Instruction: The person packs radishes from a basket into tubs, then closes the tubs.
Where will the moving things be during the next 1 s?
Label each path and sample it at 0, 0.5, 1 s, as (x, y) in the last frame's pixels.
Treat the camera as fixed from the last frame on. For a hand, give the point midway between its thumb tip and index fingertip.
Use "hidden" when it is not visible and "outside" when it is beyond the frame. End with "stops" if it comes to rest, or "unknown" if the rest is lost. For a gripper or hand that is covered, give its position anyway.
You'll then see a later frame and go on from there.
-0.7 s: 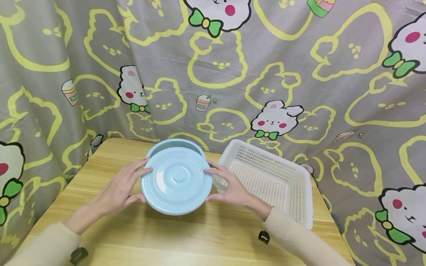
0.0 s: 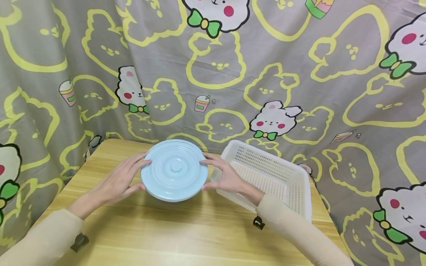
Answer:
right hand: (200, 177) (200, 171) (198, 168)

